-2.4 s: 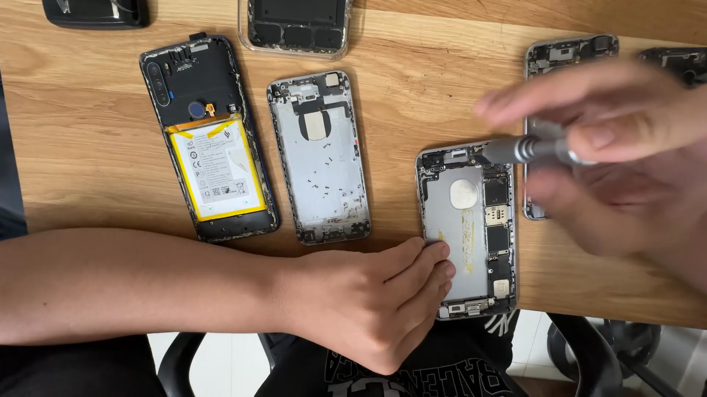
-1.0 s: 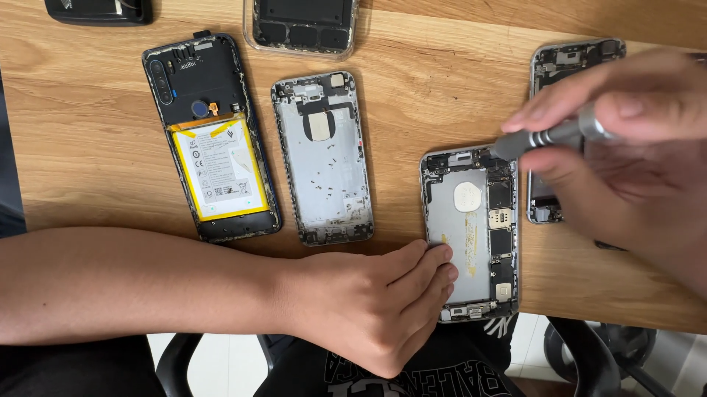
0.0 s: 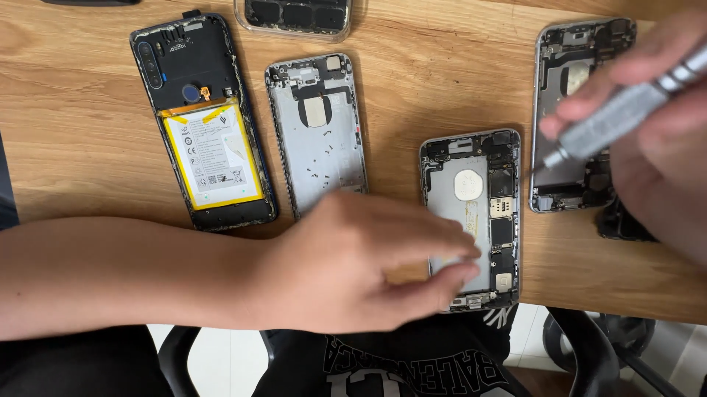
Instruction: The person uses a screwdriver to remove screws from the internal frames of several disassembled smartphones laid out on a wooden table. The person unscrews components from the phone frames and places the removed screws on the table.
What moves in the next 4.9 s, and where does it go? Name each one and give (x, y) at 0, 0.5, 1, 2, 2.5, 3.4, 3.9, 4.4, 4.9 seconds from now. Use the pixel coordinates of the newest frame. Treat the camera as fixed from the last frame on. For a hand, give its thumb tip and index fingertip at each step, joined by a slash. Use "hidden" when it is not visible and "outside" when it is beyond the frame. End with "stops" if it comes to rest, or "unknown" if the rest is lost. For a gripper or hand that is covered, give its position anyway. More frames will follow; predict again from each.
silver precision screwdriver: (624, 112) (605, 161) (636, 108) (550, 146) (541, 163) (540, 137) (543, 118) (544, 134) (543, 158)
left hand: (468, 269)/(470, 276) (477, 246)/(482, 231) (360, 187)/(353, 171) (367, 250)/(379, 220) (449, 307)/(449, 280) (454, 352)/(485, 333) outside outside (453, 310)/(451, 293)
right hand: (653, 127)/(612, 83) (611, 181)/(569, 140) (647, 132)/(616, 91) (549, 146)/(559, 138) (585, 168)/(491, 152) (543, 158)/(575, 114) (540, 129)/(611, 82) (540, 103)/(563, 48) (554, 188)/(563, 156)

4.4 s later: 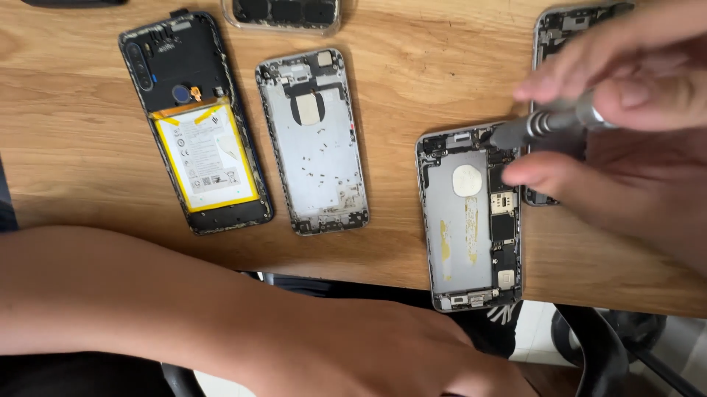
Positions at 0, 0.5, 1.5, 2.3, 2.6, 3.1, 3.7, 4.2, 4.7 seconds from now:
silver precision screwdriver: (541, 125) (542, 149) (538, 138) (542, 141) (544, 144) (537, 134) (537, 131) (534, 139) (545, 125)
left hand: outside (452, 306)/(451, 290) (451, 297)/(452, 282) (450, 299)/(451, 287) (453, 299)/(452, 287) (454, 286)/(452, 277) (430, 208)/(466, 148) (427, 204)/(462, 146) (446, 216)/(436, 213)
right hand: (537, 92)/(559, 34) (554, 180)/(562, 146) (548, 144)/(555, 102) (509, 187)/(589, 111) (539, 189)/(574, 123) (590, 126)/(514, 130) (544, 137)/(603, 103) (597, 159)/(565, 117) (567, 129)/(592, 70)

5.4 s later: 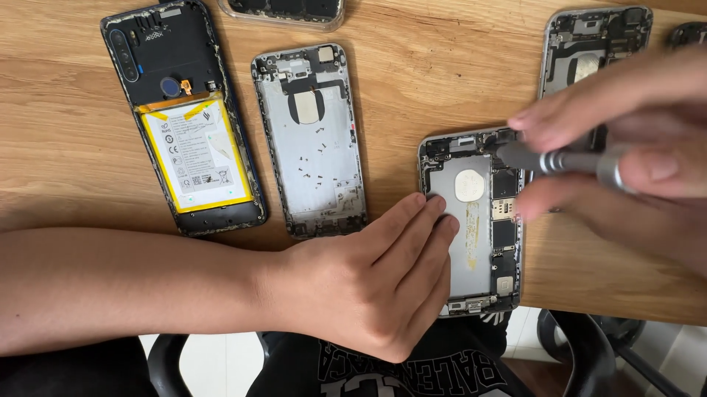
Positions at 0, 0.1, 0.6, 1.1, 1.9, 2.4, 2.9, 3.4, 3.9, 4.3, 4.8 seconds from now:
silver precision screwdriver: (552, 161) (552, 148) (549, 161) (616, 110) (538, 139) (531, 144) (525, 159) (511, 153) (512, 139) stops
right hand: (531, 198)/(558, 167) (551, 197)/(550, 128) (581, 216)/(525, 147) (549, 141)/(573, 92) (511, 162)/(511, 123) (521, 171)/(507, 138) (571, 230)/(530, 139) (510, 211)/(518, 137) (549, 144)/(483, 126) (506, 192)/(523, 128) (524, 145)/(534, 115)

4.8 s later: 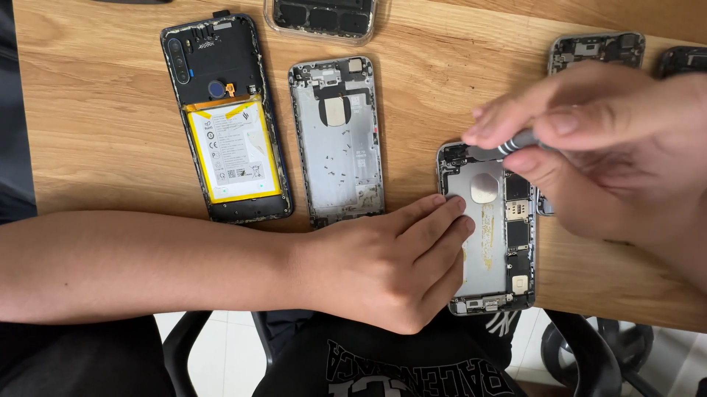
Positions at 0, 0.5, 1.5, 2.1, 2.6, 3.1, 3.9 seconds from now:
right hand: (523, 150)/(531, 121) (484, 185)/(546, 129) (533, 161)/(535, 117) (531, 156)/(555, 108) (559, 135)/(506, 131) (516, 167)/(503, 140) (521, 140)/(530, 117)

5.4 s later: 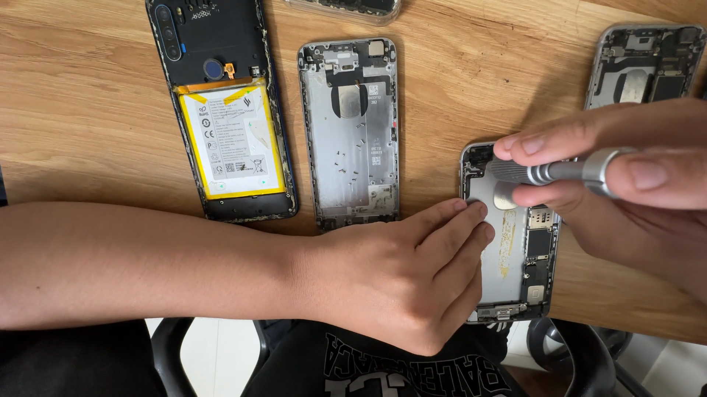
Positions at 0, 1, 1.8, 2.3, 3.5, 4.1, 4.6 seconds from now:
silver precision screwdriver: (544, 173) (569, 165) (525, 177) (534, 172) (546, 156) (533, 164) (540, 159)
right hand: (609, 173)/(514, 148) (571, 185)/(521, 160) (543, 187)/(495, 169) (566, 202)/(514, 146) (570, 163)/(563, 143) (548, 176)/(527, 163) (552, 163)/(587, 134)

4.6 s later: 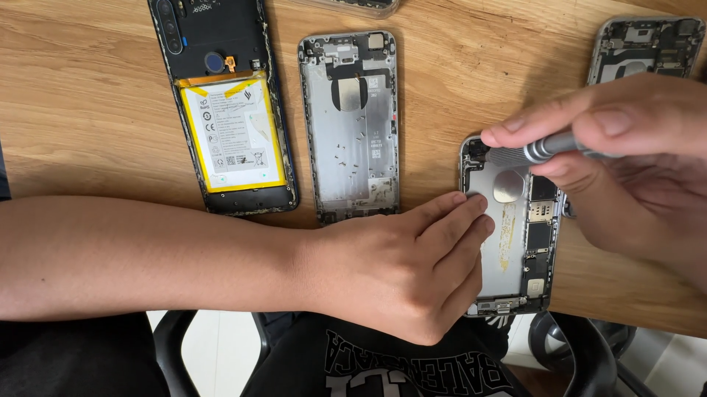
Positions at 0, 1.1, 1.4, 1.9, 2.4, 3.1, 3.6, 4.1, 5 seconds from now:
silver precision screwdriver: (539, 150) (615, 76) (672, 55) (672, 39) (652, 40) (568, 112) (535, 140) (525, 164) (545, 134)
left hand: (469, 268)/(463, 254) (483, 270)/(465, 254) (521, 235)/(515, 223) (514, 239)/(515, 227) (316, 95)/(318, 88) (335, 96)/(337, 87) (438, 304)/(456, 284) (469, 308)/(487, 266) (464, 306)/(476, 271)
right hand: (551, 155)/(585, 124) (611, 92)/(571, 66) (688, 67)/(627, 38) (706, 34)/outside (686, 35)/(636, 0) (556, 139)/(543, 105) (547, 151)/(505, 123) (539, 169)/(494, 154) (549, 193)/(536, 129)

